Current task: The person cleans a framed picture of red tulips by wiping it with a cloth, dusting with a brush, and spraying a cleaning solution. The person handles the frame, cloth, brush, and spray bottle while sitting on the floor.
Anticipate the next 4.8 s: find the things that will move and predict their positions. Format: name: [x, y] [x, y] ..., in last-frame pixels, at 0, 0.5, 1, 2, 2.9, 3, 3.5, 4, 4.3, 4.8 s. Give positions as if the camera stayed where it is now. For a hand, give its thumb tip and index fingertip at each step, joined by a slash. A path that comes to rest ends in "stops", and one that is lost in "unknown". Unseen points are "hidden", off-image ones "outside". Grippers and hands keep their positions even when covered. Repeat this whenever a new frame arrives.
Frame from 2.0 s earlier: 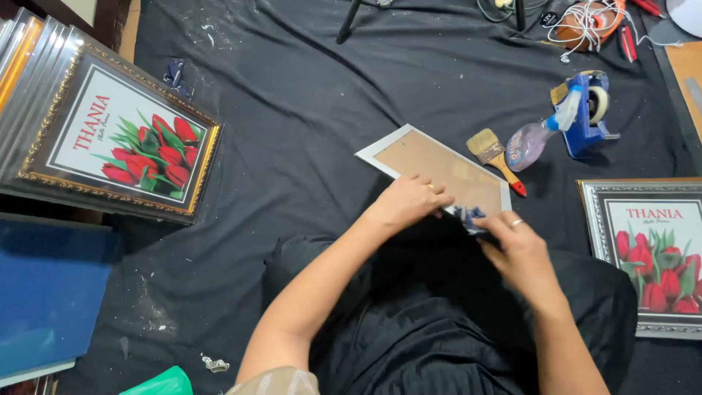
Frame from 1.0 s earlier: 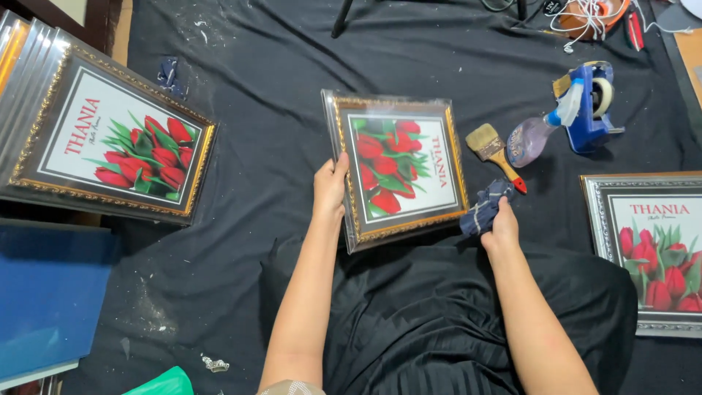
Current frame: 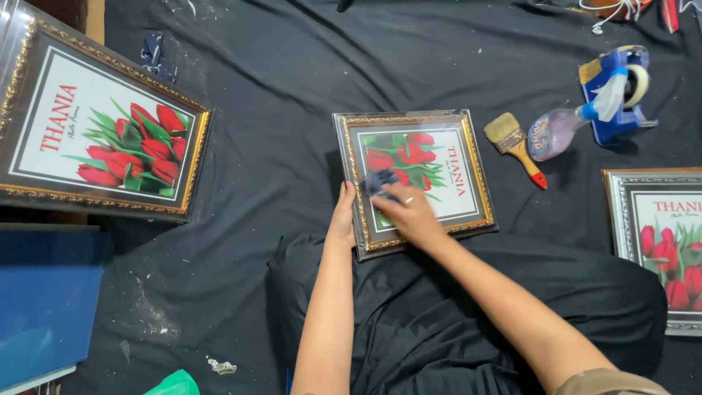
dark blue cloth: [381, 183] [389, 162] [422, 161] [380, 110] [369, 111] [413, 106] [467, 126] [458, 185] [443, 116] [424, 190]
left hand: [353, 177]/[348, 176] [350, 176]/[345, 176] [350, 167]/[343, 174] [342, 174]/[344, 174] [345, 170]/[348, 174] stops
right hand: [382, 206]/[370, 199] [370, 185]/[360, 181] [445, 152]/[438, 135] [384, 129]/[372, 119] [383, 124]/[366, 110] [423, 116]/[411, 101] [461, 144]/[468, 126] [448, 207]/[454, 189] [432, 135]/[439, 117] [416, 217]/[418, 193]

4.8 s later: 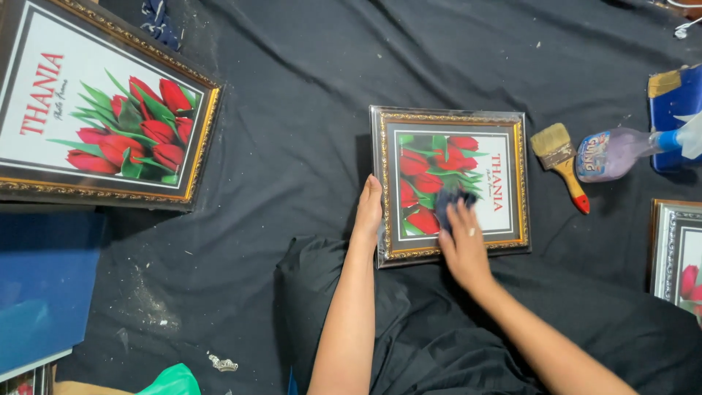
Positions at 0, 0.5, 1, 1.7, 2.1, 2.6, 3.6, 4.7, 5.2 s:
dark blue cloth: [454, 204] [441, 115] [408, 223] [393, 148] [385, 188] [375, 132] [418, 179] [411, 149] [492, 129]
left hand: [372, 175]/[372, 178] [371, 172]/[371, 177] [370, 173]/[371, 177] [366, 168]/[371, 173] [352, 168]/[382, 164] [344, 167]/[380, 159] [350, 175]/[383, 161] [357, 163]/[379, 160] [362, 159]/[382, 162]
right hand: [442, 232]/[447, 206] [429, 137]/[441, 115] [402, 260]/[405, 229] [388, 182]/[392, 153] [381, 220]/[379, 193] [373, 153]/[371, 131] [405, 203]/[409, 181] [387, 188]/[384, 165] [488, 154]/[490, 133]

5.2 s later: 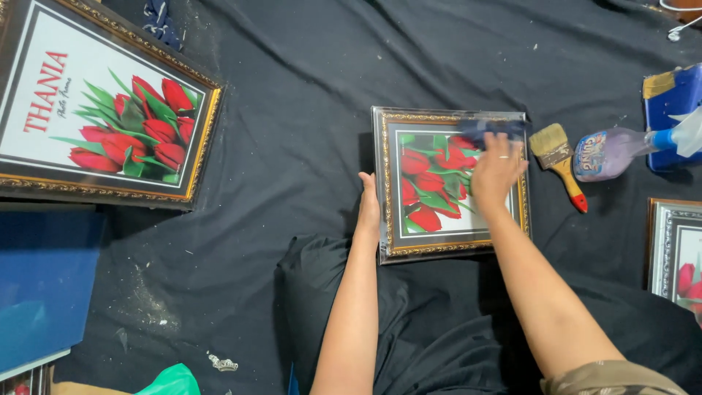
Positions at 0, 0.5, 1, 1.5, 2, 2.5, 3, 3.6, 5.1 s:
gold-trimmed tulip picture frame: [452, 183] [452, 184] [452, 183] [449, 185] [449, 183] [449, 185] [443, 186] [421, 189] outside
dark blue cloth: [490, 131] [380, 133] [503, 113] [502, 163] [426, 165] [500, 183] [403, 228] [545, 226] [545, 226]
left hand: [365, 159]/[383, 162] [364, 157]/[380, 161] [367, 156]/[381, 162] [363, 164]/[376, 168] [361, 170]/[371, 174] [377, 173]/[374, 176] [392, 190]/[399, 188] [402, 221]/[401, 223] outside
right hand: [487, 155]/[488, 135] [381, 158]/[375, 139] [494, 127]/[497, 110] [489, 183]/[500, 167] [408, 192]/[418, 170] [500, 199]/[507, 183] [423, 237]/[405, 228] [514, 227]/[537, 221] outside

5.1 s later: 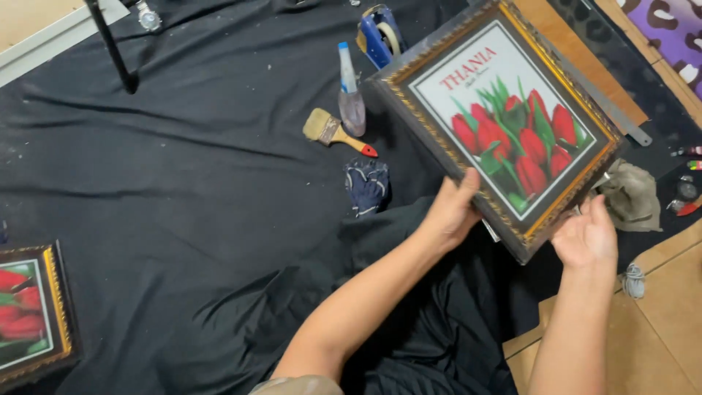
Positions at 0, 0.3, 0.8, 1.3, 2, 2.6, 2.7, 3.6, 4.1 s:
gold-trimmed tulip picture frame: [499, 118] [543, 111] [529, 122] [519, 128] [163, 307] stops
gold-trimmed tulip picture frame: [27, 313] [27, 313] [27, 313] [27, 313] [27, 313] [27, 313] [27, 313] [26, 293] [159, 203]
left hand: [475, 170]/[486, 157] [508, 157]/[506, 158] [488, 163]/[461, 167] [493, 159]/[451, 168] [214, 221]/[232, 207] [102, 302]/[98, 296] [31, 340]/[11, 346] outside [82, 292]/[97, 285]
right hand: [602, 194]/[578, 178] [607, 206]/[603, 191] [590, 205]/[593, 198] [559, 212]/[569, 216] [352, 174]/[343, 175] [228, 241]/[228, 237] [203, 263]/[206, 257] [146, 296]/[153, 295] [206, 206]/[225, 204]

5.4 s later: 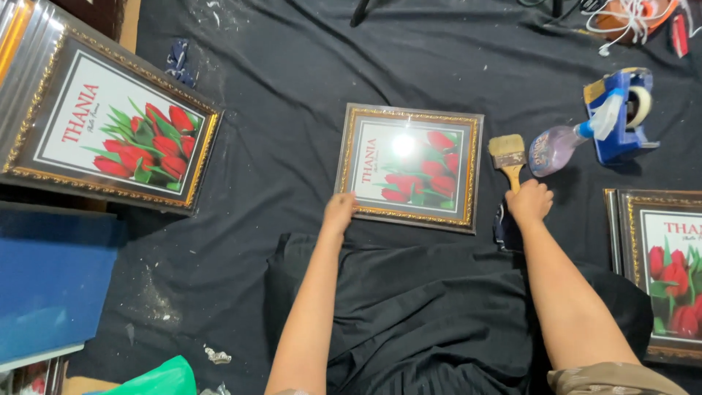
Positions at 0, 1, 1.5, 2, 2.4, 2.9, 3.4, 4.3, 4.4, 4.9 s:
wooden paintbrush with red tip: [510, 162] [472, 208] [332, 194] [331, 194] [325, 188] [460, 176] [323, 168] [340, 158] [314, 166] [475, 150]
left hand: [354, 195]/[356, 200] [318, 188]/[317, 193] [300, 205]/[297, 202] [294, 214]/[283, 208] [295, 212]/[284, 206] [310, 200]/[303, 195] [309, 200]/[304, 195] [315, 194]/[310, 189] [322, 191]/[315, 187] [318, 186]/[317, 189]
right hand: [512, 192]/[528, 187] [479, 195]/[486, 202] [349, 181]/[353, 184] [350, 181]/[355, 185] [349, 176]/[350, 182] [472, 167]/[478, 172] [346, 157]/[349, 163] [355, 150]/[361, 157] [335, 154]/[339, 159] [495, 133]/[501, 142]

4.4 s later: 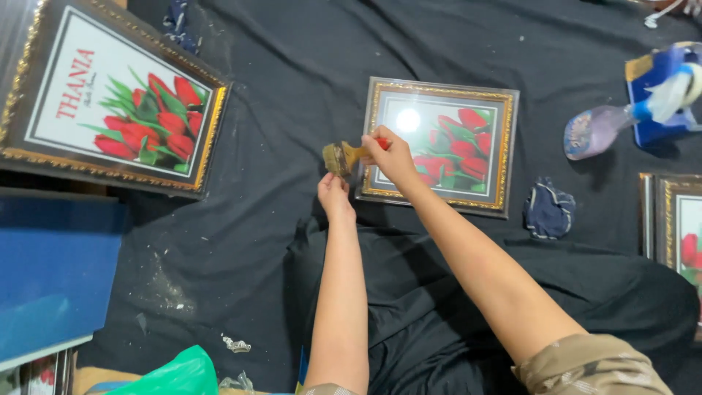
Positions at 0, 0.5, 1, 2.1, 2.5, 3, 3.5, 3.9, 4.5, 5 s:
wooden paintbrush with red tip: [351, 155] [516, 136] [479, 118] [482, 108] [483, 104] [407, 105] [450, 94] [513, 79] [398, 56] [359, 77]
left hand: [340, 177]/[332, 172] [339, 171]/[337, 175] [311, 176]/[326, 177] [329, 174]/[331, 170] [334, 175]/[335, 171] [358, 171]/[361, 172] [363, 169]/[368, 170] [366, 168]/[371, 169] [363, 165]/[370, 167] [361, 165]/[369, 167]
right hand: [362, 138]/[365, 143] [534, 116]/[539, 126] [480, 102]/[487, 111] [368, 111]/[373, 118] [492, 83]/[497, 93] [419, 92]/[421, 101] [449, 81]/[455, 87] [518, 64]/[525, 71] [396, 42]/[405, 50] [363, 53]/[378, 63]

